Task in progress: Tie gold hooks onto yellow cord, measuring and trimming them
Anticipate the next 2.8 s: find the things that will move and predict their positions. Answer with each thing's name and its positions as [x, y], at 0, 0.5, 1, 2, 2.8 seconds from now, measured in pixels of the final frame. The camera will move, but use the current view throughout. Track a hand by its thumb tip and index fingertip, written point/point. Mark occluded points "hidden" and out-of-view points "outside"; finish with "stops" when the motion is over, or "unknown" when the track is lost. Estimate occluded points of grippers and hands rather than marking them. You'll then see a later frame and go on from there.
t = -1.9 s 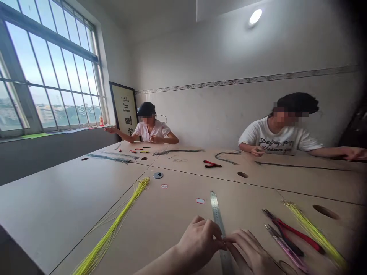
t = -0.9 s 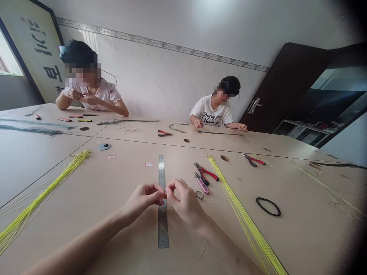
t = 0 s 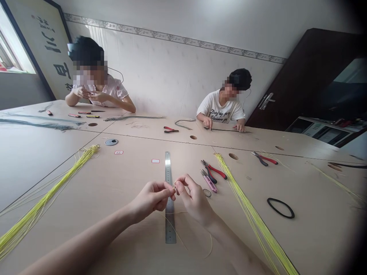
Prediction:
right hand: [177, 181]/[176, 188] [174, 187]/[172, 191] [175, 189]/[173, 196] [168, 187]/[171, 189] [209, 173]/[214, 171]

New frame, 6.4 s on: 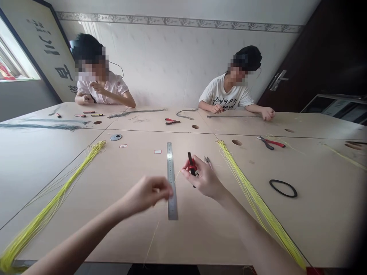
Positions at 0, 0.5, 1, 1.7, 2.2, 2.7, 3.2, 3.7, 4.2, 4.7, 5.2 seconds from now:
yellow cord with gold hook: [174, 183] [175, 178] [166, 167] [167, 170] [168, 170] [168, 168] [163, 186] [170, 178] [166, 166] [165, 163] [168, 165]
red and black pliers: [192, 166] [185, 170] [196, 164] [180, 173] [180, 174] [180, 173] [181, 172] [182, 173] [180, 174] [196, 157] [214, 156]
left hand: [169, 199]/[167, 202] [176, 175]/[175, 182] [165, 167]/[166, 173] [166, 170]/[164, 177] [167, 172]/[165, 178] [168, 170]/[166, 176] [162, 186]/[166, 195] [169, 175]/[167, 189] [167, 165]/[167, 173] [164, 163]/[163, 170] [168, 165]/[165, 174]
right hand: [183, 170]/[185, 170] [181, 175]/[182, 177] [192, 161]/[190, 167] [185, 174]/[181, 174] [185, 174]/[181, 175] [186, 176]/[181, 177] [184, 183]/[180, 180] [185, 181]/[180, 178] [183, 183]/[177, 179] [194, 164]/[195, 158] [214, 159]/[220, 159]

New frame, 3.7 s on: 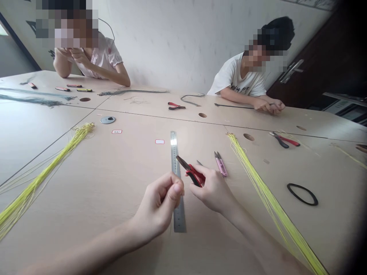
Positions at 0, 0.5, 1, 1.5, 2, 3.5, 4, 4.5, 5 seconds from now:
yellow cord with gold hook: [182, 183] [173, 162] [171, 159] [175, 163] [176, 164] [186, 178] stops
red and black pliers: [193, 173] [190, 175] [208, 153] [225, 151] [222, 151] [226, 159] stops
left hand: [181, 181]/[176, 199] [174, 163]/[173, 172] [170, 159]/[168, 168] [175, 162]/[171, 174] [176, 163]/[172, 175] [186, 180]/[185, 189] [187, 182]/[185, 193] [186, 180]/[183, 191] [185, 185]/[184, 195]
right hand: [194, 183]/[187, 178] [192, 185]/[183, 179] [203, 160]/[204, 153] [225, 155]/[230, 155] [219, 154]/[225, 154] [191, 177]/[190, 185] [192, 180]/[191, 187] [196, 181]/[191, 179] [193, 180]/[191, 188]

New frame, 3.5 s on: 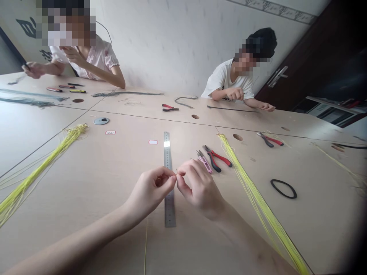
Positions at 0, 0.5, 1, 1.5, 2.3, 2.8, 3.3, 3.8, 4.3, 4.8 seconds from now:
yellow cord with gold hook: [176, 175] [177, 178] [176, 176] [177, 177] [166, 178] [162, 165] [151, 149] [157, 155] [159, 159] [160, 159]
steel ruler: [169, 176] [169, 176] [169, 176] [169, 176] [169, 176] [168, 176] [162, 186] [173, 218] [169, 250] [188, 223]
left hand: [176, 177]/[175, 186] [177, 179]/[174, 189] [175, 176]/[172, 188] [175, 181]/[173, 191] [165, 181]/[156, 197] [161, 168]/[157, 180] [151, 153]/[149, 161] [156, 159]/[153, 168] [159, 164]/[156, 172] [159, 164]/[156, 173]
right hand: [181, 174]/[179, 181] [181, 176]/[180, 183] [184, 177]/[180, 176] [181, 177]/[180, 184] [188, 181]/[183, 186] [165, 204]/[158, 197] [161, 218]/[153, 205] outside outside unknown

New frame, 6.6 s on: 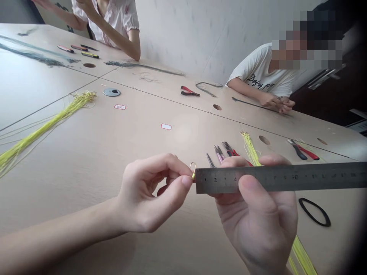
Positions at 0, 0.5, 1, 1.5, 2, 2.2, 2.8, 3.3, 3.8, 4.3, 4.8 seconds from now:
yellow cord with gold hook: [194, 172] [193, 169] [193, 169] [194, 169] [193, 171] [194, 171] [194, 171] [194, 172] [191, 167] [183, 158] [177, 147]
steel ruler: hidden hidden hidden hidden hidden hidden hidden hidden [275, 149] [193, 149] [192, 153]
left hand: [189, 177]/[192, 193] [186, 173]/[191, 189] [191, 176]/[190, 192] [189, 174]/[188, 191] [189, 177]/[181, 195] [188, 179]/[185, 196] [189, 178]/[188, 196] [189, 180]/[187, 197] [185, 174]/[182, 191] [181, 161]/[178, 174] [181, 153]/[173, 167]
right hand: [241, 173]/[265, 164] [240, 171]/[267, 163] [241, 176]/[270, 164] [245, 177]/[269, 165] [240, 179]/[272, 169] [240, 179]/[273, 168] [241, 178]/[275, 170] [240, 178]/[272, 167] [231, 160]/[233, 151] [187, 163]/[183, 171] [209, 177]/[221, 181]

